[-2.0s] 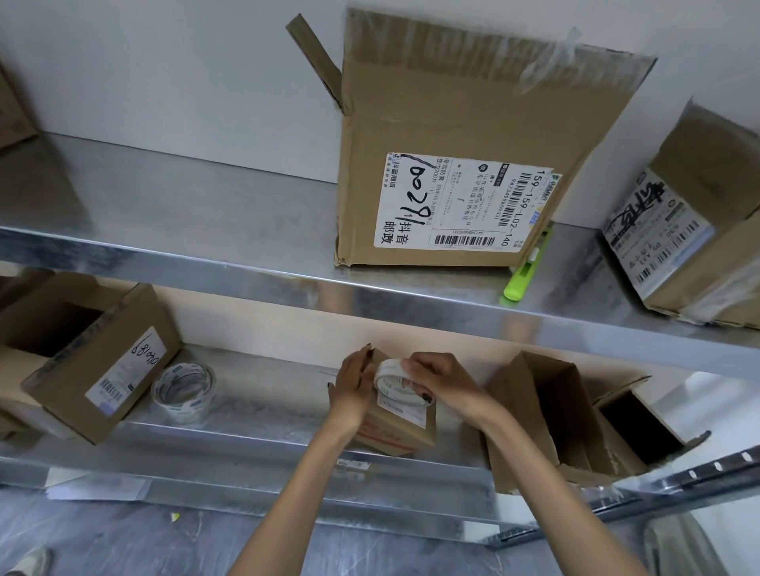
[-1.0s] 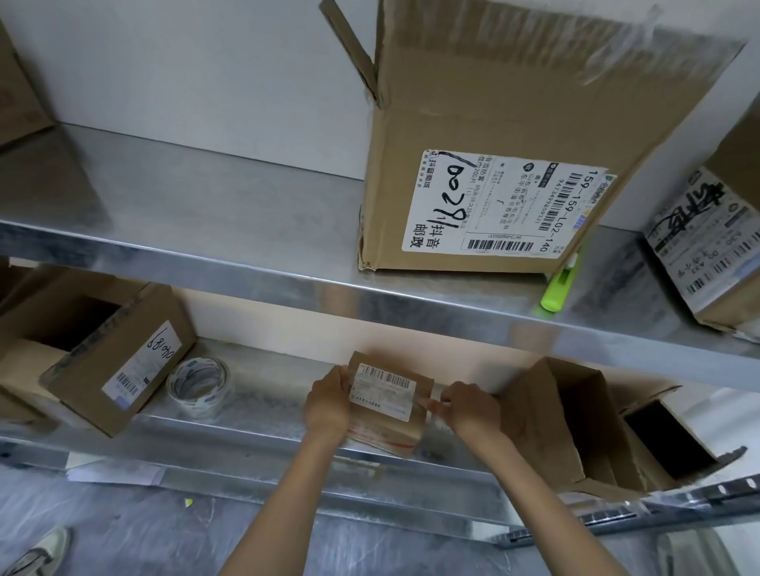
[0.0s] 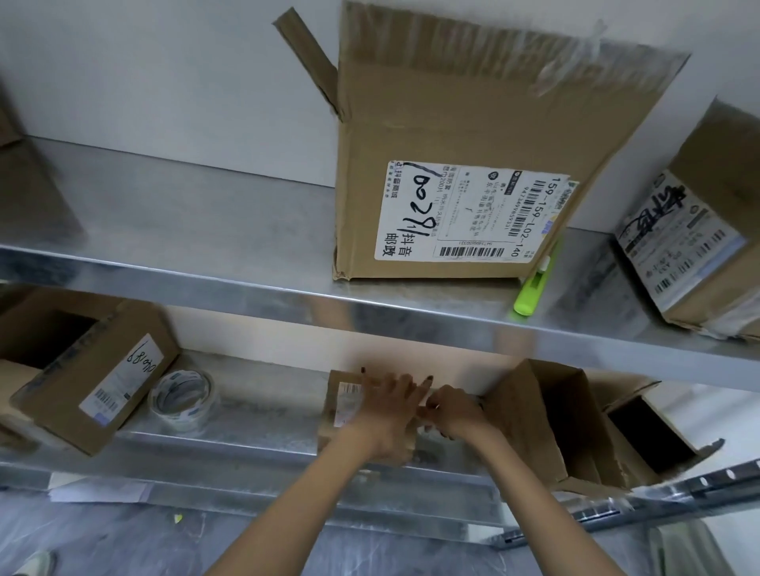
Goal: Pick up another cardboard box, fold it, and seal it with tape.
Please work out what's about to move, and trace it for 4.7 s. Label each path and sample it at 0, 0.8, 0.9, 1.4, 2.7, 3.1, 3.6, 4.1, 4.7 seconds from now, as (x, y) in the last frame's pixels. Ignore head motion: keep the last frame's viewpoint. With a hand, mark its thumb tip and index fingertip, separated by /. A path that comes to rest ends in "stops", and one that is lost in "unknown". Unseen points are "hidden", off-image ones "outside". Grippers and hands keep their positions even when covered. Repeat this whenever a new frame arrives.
small cardboard box with red stripe and white label: (362, 416) (383, 416) (381, 417) (403, 431) (410, 425) (406, 426) (401, 436) (419, 453) (406, 445)
roll of clear tape: (435, 418) (443, 397) (440, 404) (452, 395) (444, 383) (439, 399) (429, 401) stops
green utility knife: (534, 285) (534, 285) (534, 285) (534, 285) (534, 285) (534, 285) (534, 285) (534, 285) (732, 508)
left hand: (420, 450)/(431, 376) (381, 442)/(365, 385) (379, 445)/(363, 386) (425, 429)/(424, 353) (383, 404)/(382, 405) (375, 402)/(380, 405) (382, 382)/(386, 386) (415, 385)/(413, 405) (353, 394)/(366, 413)
right hand: (410, 403)/(426, 427) (418, 380)/(445, 391) (413, 385)/(439, 402) (452, 366)/(462, 392) (425, 401)/(436, 402) (420, 411)/(427, 412) (433, 407)/(436, 395) (517, 324)/(527, 274) outside

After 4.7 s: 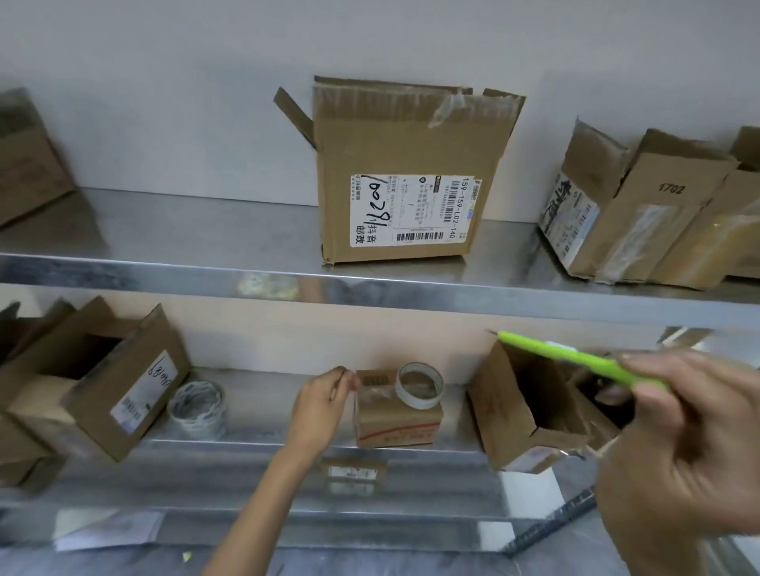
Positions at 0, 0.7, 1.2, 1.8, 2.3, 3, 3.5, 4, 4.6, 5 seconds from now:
green utility knife: (576, 357) (419, 393) (431, 406) (401, 421) (411, 434) (394, 436) (402, 422) (404, 419) (409, 425) (452, 408)
left hand: (347, 375)/(359, 389) (392, 409)/(393, 411) (372, 391)/(378, 386) (373, 390)/(375, 390) (374, 392)/(377, 389) (370, 394)/(373, 392) (368, 395)/(372, 393) (367, 394)/(373, 394) (367, 394)/(374, 393) (365, 394)/(380, 378)
right hand: (657, 366)/(629, 351) (430, 377)/(430, 370) (409, 395)/(407, 388) (388, 405)/(387, 409) (392, 400)/(390, 399) (384, 413)/(382, 407) (387, 399)/(388, 405) (390, 399)/(392, 408) (392, 403)/(391, 409) (414, 380)/(428, 388)

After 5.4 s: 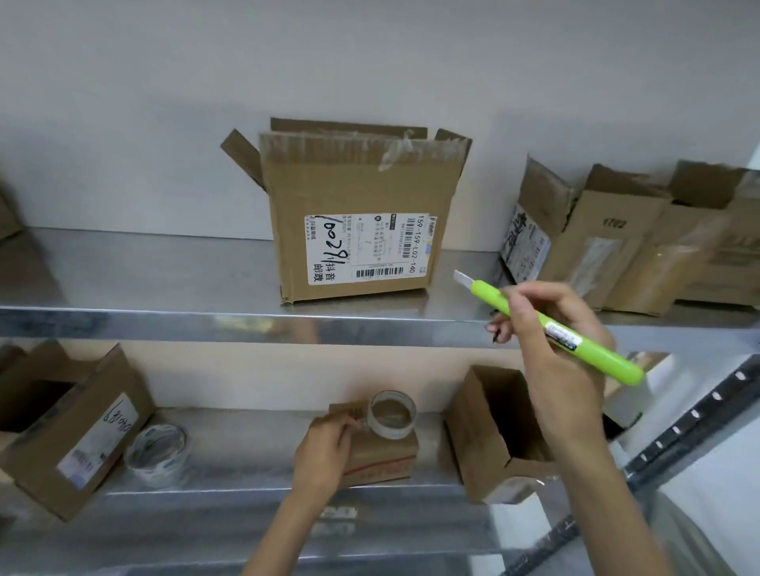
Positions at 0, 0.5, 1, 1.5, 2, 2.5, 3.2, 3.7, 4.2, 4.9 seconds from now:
small cardboard box with red stripe and white label: (375, 447) (378, 448) (362, 444) (366, 441) (378, 441) (374, 452) (374, 452) (374, 452) (373, 445) (376, 430)
roll of clear tape: (391, 413) (391, 413) (391, 413) (393, 409) (407, 407) (404, 413) (416, 400) (499, 347) (473, 277) (489, 276)
green utility knife: (553, 331) (451, 291) (445, 292) stops
left hand: (347, 425)/(360, 423) (360, 429)/(373, 427) (340, 431)/(347, 415) (340, 419)/(342, 403) (346, 417)/(347, 410) (381, 400)/(385, 400) (355, 412)/(363, 420) (348, 405)/(349, 411) (345, 419)/(351, 427) (339, 431)/(337, 418)
right hand: (510, 292)/(504, 295) (480, 286)/(454, 266) (394, 433)/(386, 422) (369, 430)/(367, 429) (396, 417)/(395, 417) (388, 411)/(387, 398) (379, 421)/(374, 412) (475, 350)/(503, 304) (453, 288)/(454, 276) (332, 429)/(332, 412)

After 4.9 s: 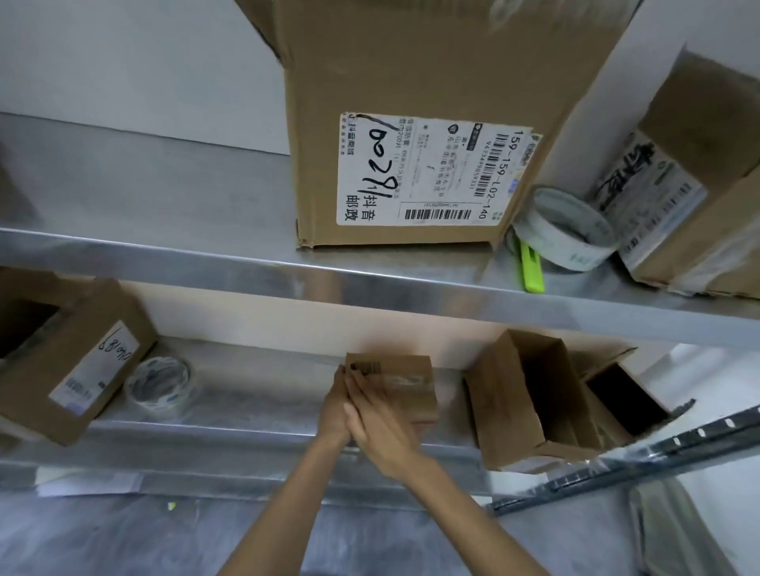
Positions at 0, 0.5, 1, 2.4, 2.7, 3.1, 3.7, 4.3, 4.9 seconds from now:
small cardboard box with red stripe and white label: (394, 390) (385, 392) (373, 377) (375, 406) (373, 402) (368, 382) (377, 387) (380, 392) (375, 401)
left hand: (353, 384)/(350, 369) (350, 371)/(353, 369) (348, 352)/(358, 354) (331, 368)/(347, 391) (325, 372)/(337, 400) (349, 348)/(346, 352) (331, 367)/(351, 369) (338, 380)/(336, 366) (331, 374)/(332, 368)
right hand: (349, 392)/(348, 366) (403, 402)/(419, 371) (364, 396)/(355, 358) (385, 427)/(392, 406) (380, 422)/(410, 376) (341, 434)/(344, 369) (365, 411)/(372, 369) (335, 398)/(337, 365) (405, 404)/(417, 372)

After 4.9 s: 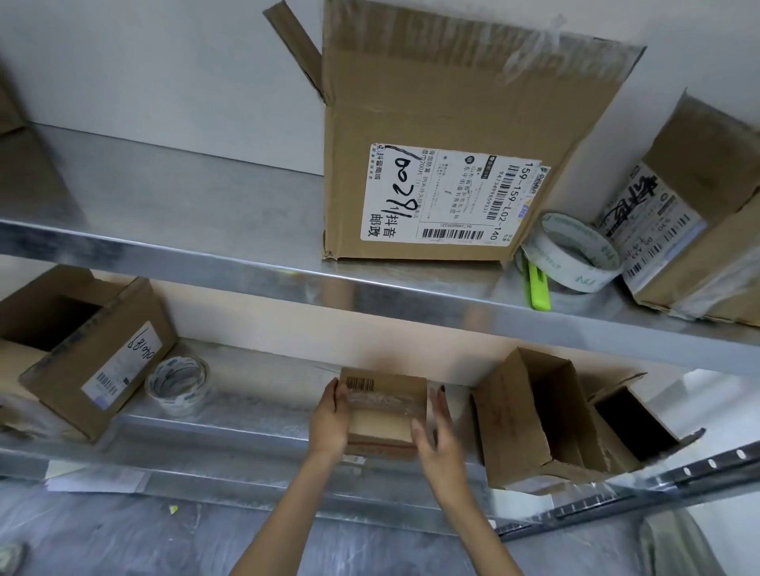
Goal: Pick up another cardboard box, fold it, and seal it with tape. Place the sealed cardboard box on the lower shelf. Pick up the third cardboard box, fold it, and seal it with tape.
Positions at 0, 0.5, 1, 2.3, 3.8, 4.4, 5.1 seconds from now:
small cardboard box with red stripe and white label: (384, 411) (384, 472) outside (419, 463) (408, 468) stops
open cardboard box with red print: (539, 419) (539, 419) (539, 419) (539, 419) (539, 419) (484, 395) (392, 406)
left hand: (341, 383)/(343, 377) (329, 441)/(334, 426) (363, 541)/(379, 557) (389, 475)/(394, 456) (483, 482)/(505, 486) (340, 382)/(355, 374) (359, 412)/(344, 385)
right hand: (412, 415)/(425, 385) (421, 475)/(433, 441) outside/(477, 553) (437, 476)/(436, 460) (543, 451)/(557, 438) (516, 471)/(499, 435) (420, 432)/(445, 387)

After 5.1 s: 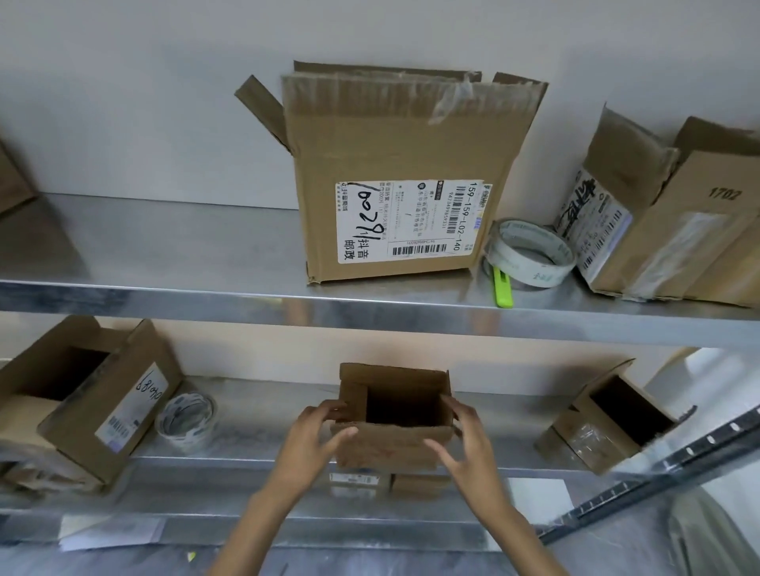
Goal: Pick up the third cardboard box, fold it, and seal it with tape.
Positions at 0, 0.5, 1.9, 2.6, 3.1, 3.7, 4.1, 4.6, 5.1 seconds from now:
roll of clear tape: (530, 253) (530, 253) (530, 253) (533, 232) (463, 422) (423, 418) (423, 406) (445, 406) (462, 368)
left hand: (361, 426)/(345, 403) (368, 420)/(357, 399) (371, 419)/(385, 395) (394, 425)/(411, 403) (386, 405)/(397, 393) (418, 413)/(408, 391) (403, 387)/(405, 390) (367, 384)/(371, 394) (362, 382)/(365, 389)
right hand: (421, 439)/(441, 393) (433, 425)/(429, 410) (498, 354)/(480, 338) (512, 234)/(524, 250) (454, 447)/(462, 460) (417, 400)/(418, 419) (419, 418)/(413, 416) (428, 404)/(446, 417) (452, 388)/(453, 370)

